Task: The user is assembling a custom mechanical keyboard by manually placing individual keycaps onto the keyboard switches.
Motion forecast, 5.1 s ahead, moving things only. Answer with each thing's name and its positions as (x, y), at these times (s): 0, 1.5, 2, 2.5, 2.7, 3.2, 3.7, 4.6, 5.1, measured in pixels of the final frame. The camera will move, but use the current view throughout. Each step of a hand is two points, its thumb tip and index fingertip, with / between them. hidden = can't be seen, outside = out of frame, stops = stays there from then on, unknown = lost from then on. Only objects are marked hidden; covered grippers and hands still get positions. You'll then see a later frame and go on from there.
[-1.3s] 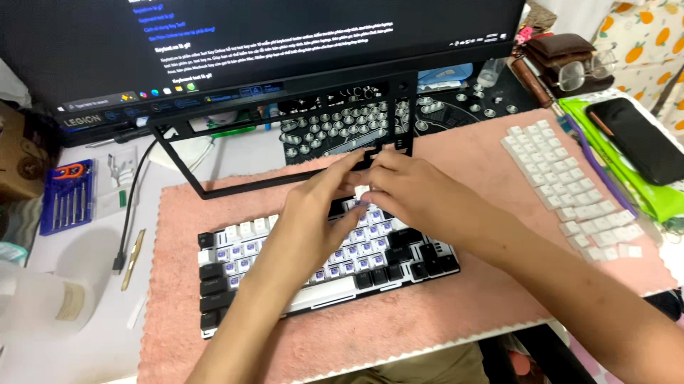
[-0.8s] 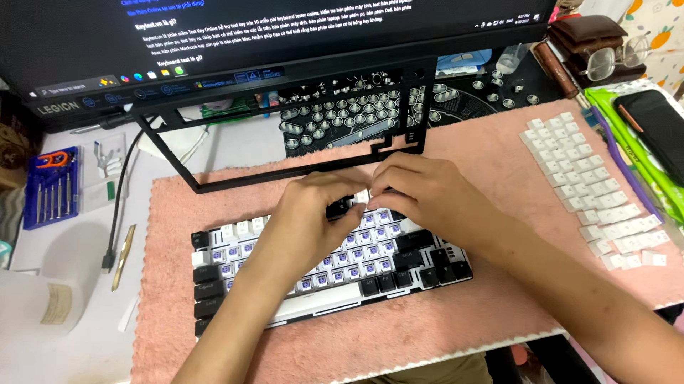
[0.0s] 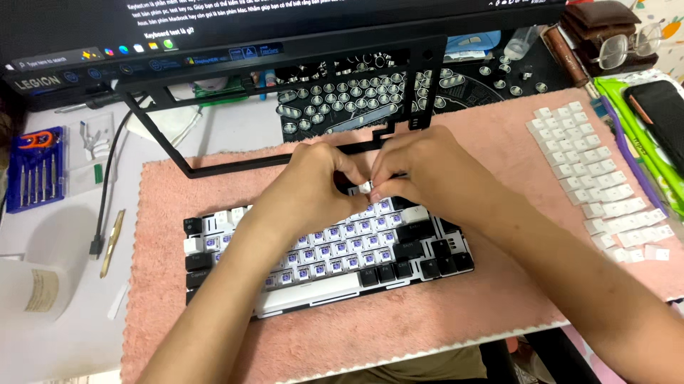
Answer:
white keycap: (364, 188) (384, 183) stops
white keycap: hidden (663, 215) (661, 213) (653, 208) (662, 200) (401, 173) (393, 181) (405, 180) (419, 169)
left hand: (368, 195)/(375, 176) (308, 263)/(307, 227) (321, 276)/(321, 232) (350, 291)/(346, 239) (364, 269)/(360, 224) (391, 211)/(401, 175) (393, 213)/(389, 183) (315, 260)/(314, 227) (201, 266)/(193, 245)
right hand: (365, 199)/(377, 197) (658, 221)/(663, 206) (660, 215)/(654, 215) (655, 217)/(659, 210) (671, 199)/(676, 206) (403, 182)/(398, 169) (398, 188)/(390, 178) (408, 176)/(406, 177) (601, 88)/(602, 88)

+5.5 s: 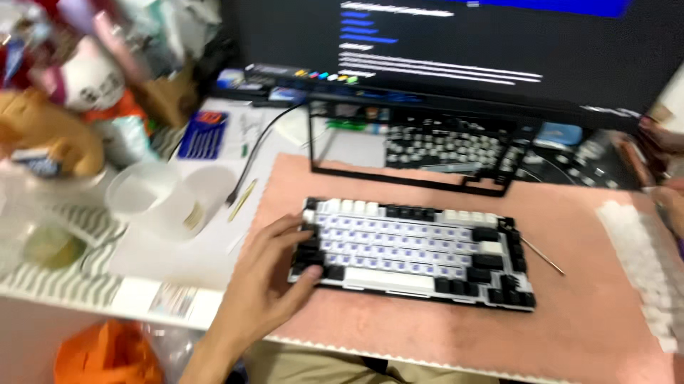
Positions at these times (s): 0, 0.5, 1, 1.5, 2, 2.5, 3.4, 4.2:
white keycap: (515, 206) (317, 220) (323, 219) stops
white keycap: hidden hidden hidden hidden (663, 199) (652, 187) (331, 219) (338, 217)
left hand: (316, 269)/(310, 234) (322, 285)/(315, 243) (320, 282)/(310, 242) (323, 282)/(317, 239) (325, 277)/(314, 233) (326, 286)/(318, 238) (325, 282)/(318, 240) (317, 279)/(314, 242)

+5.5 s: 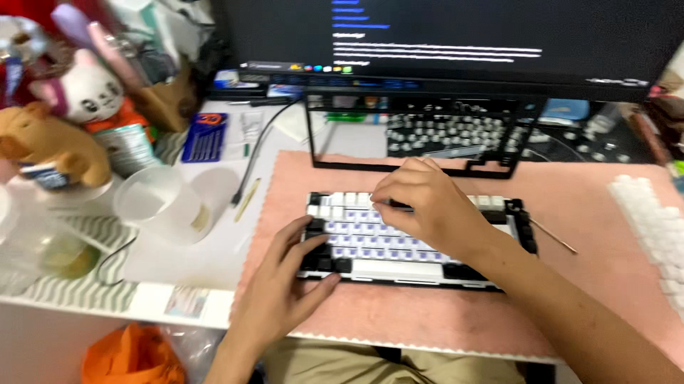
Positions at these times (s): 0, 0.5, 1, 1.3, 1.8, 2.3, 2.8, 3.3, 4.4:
white keycap: (374, 199) (348, 214) stops
white keycap: hidden hidden hidden (678, 196) (625, 173) (366, 214) stops
left hand: (335, 278)/(326, 238) (332, 277)/(323, 236) (335, 275)/(323, 233) (296, 252)/(308, 242) (340, 281)/(330, 237) stops
right hand: (375, 209)/(374, 207) (347, 221)/(348, 221) (511, 192)/(514, 186) outside/(679, 198) (637, 174)/(631, 173) (371, 216)/(358, 210) (361, 226)/(363, 223) (600, 193)/(589, 187) (382, 226)/(382, 220)

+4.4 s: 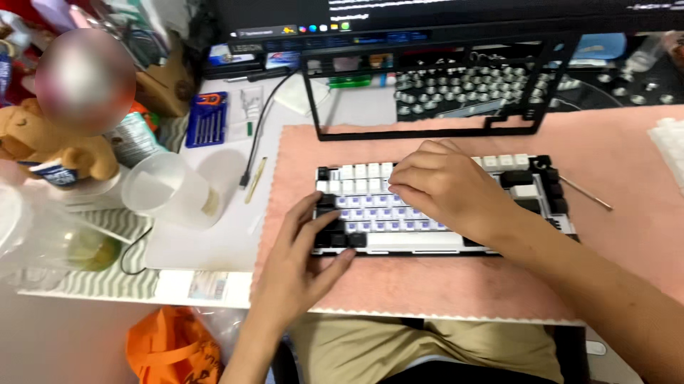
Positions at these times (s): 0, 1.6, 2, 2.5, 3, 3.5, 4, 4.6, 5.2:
white keycap: hidden outside (582, 154) (404, 183) stops
white keycap: hidden hidden hidden hidden hidden hidden outside (621, 140) (420, 178)
right hand: (393, 192)/(393, 187) outside (600, 163)/(604, 140) (404, 189)/(409, 188) (412, 187)/(407, 188) outside outside (647, 141)/(648, 138) (427, 182)/(422, 179)

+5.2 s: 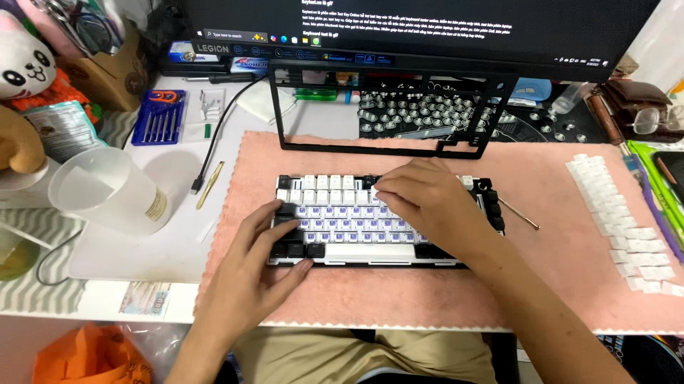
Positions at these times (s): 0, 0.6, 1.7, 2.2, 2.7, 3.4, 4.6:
white keycap: hidden hidden hidden hidden (632, 224) (659, 210) (387, 194)
right hand: (381, 198)/(377, 195) (376, 198)/(380, 204) (624, 212)/(622, 209) (661, 208)/(649, 200) (633, 230)/(633, 227) (660, 208)/(663, 207) (391, 201)/(396, 207)

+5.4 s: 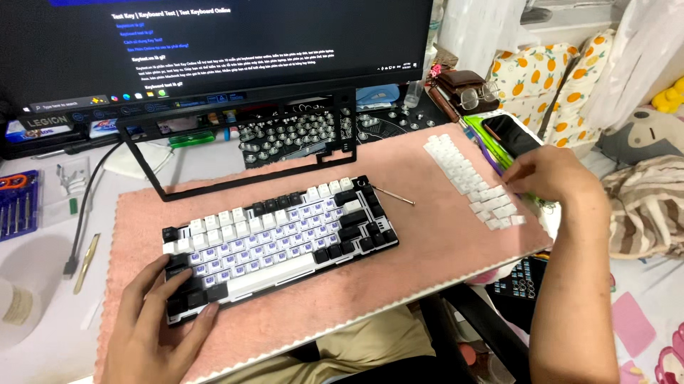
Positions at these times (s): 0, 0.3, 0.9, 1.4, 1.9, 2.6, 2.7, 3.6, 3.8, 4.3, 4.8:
white keycap: (502, 183) (497, 183) (365, 200) (293, 217) stops
white keycap: hidden hidden hidden hidden hidden (502, 195) (503, 189) (303, 214) stops
right hand: (510, 188)/(502, 183) (499, 194)/(498, 186) (379, 206)/(374, 189) (289, 221)/(297, 224) (406, 187)/(390, 184) (503, 199)/(504, 195) (506, 194)/(508, 189) (300, 216)/(313, 222) (304, 215)/(310, 221) (520, 204)/(513, 204) (515, 231)/(520, 217)

